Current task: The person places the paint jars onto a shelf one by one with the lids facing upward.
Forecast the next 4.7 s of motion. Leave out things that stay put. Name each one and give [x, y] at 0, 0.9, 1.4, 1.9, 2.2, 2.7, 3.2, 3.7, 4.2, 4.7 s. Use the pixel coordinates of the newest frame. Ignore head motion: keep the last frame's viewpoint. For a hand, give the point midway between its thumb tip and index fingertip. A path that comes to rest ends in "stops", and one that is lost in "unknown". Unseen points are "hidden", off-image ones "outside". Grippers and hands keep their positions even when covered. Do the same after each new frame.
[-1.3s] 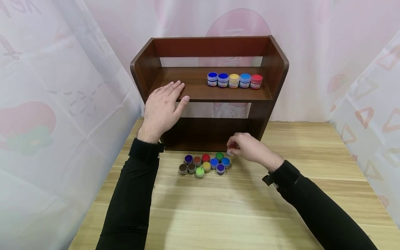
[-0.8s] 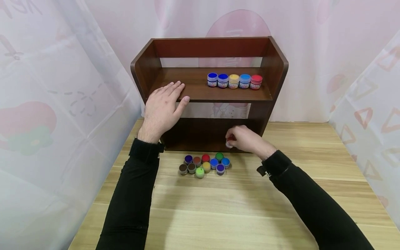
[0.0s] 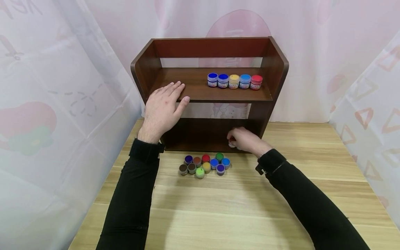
paint jar with medium blue lid: [226, 163] [226, 163] [226, 163] [225, 163] [227, 163] [234, 163] [232, 159] [227, 150] [223, 143] [223, 140]
right hand: [224, 141] [223, 142] [220, 152] [217, 164] [219, 165] [224, 163] [223, 160] [218, 151] [214, 144] [215, 142]

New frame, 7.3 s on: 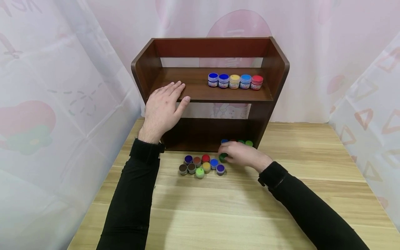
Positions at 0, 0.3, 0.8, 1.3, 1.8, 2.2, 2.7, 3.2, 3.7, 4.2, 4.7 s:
paint jar with dark green lid: [223, 158] [230, 158] [234, 159] [235, 160] [235, 161] [232, 157] [223, 148] [218, 142] [216, 141] [217, 144] [217, 145]
right hand: [216, 158] [221, 157] [225, 158] [226, 157] [227, 163] [222, 157] [215, 150] [210, 143] stops

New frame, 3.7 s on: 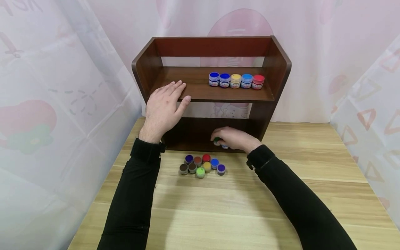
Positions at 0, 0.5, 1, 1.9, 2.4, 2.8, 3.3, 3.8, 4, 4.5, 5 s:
paint jar with dark purple lid: [221, 169] [221, 169] [221, 169] [221, 169] [221, 169] [222, 168] [226, 165] [228, 167] [230, 169] [230, 168] [226, 158]
right hand: [209, 142] [209, 146] [209, 145] [213, 154] [213, 166] [214, 168] [216, 164] [219, 168] [221, 170] [221, 169] [217, 160]

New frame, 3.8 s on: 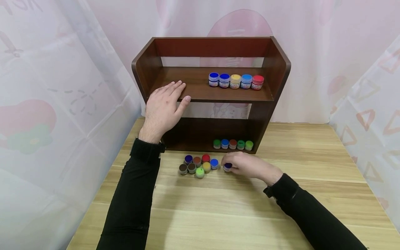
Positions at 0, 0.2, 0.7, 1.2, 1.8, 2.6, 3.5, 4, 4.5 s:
paint jar with dark purple lid: [227, 167] [229, 169] [230, 168] [225, 159] [214, 145] [208, 140] stops
right hand: [218, 168] [221, 170] [221, 169] [217, 160] [206, 146] [201, 140] [201, 144] [207, 138] [224, 115]

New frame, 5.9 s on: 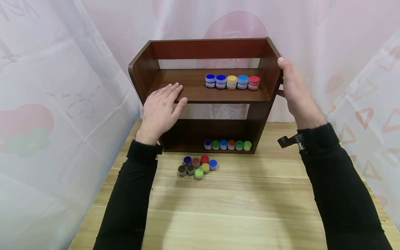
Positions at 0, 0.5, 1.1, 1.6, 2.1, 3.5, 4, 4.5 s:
paint jar with royal blue lid: [213, 165] [213, 165] [213, 165] [213, 165] [214, 165] [206, 147] [197, 142] [198, 144]
left hand: [179, 93] [185, 101] [201, 129] [211, 151] [212, 165] [204, 149] [196, 143] [196, 145]

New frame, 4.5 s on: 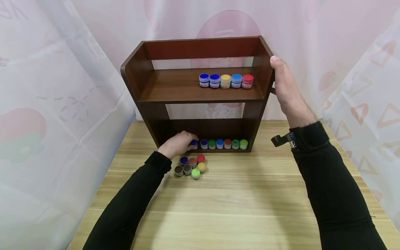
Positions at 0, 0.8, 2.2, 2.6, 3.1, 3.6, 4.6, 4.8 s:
paint jar with red lid: [201, 159] [201, 159] [202, 158] [202, 158] [200, 151] [192, 143] [183, 144] [183, 145]
left hand: [192, 145] [194, 143] [201, 159] [201, 160] [199, 154] [191, 145] [182, 144] [183, 144]

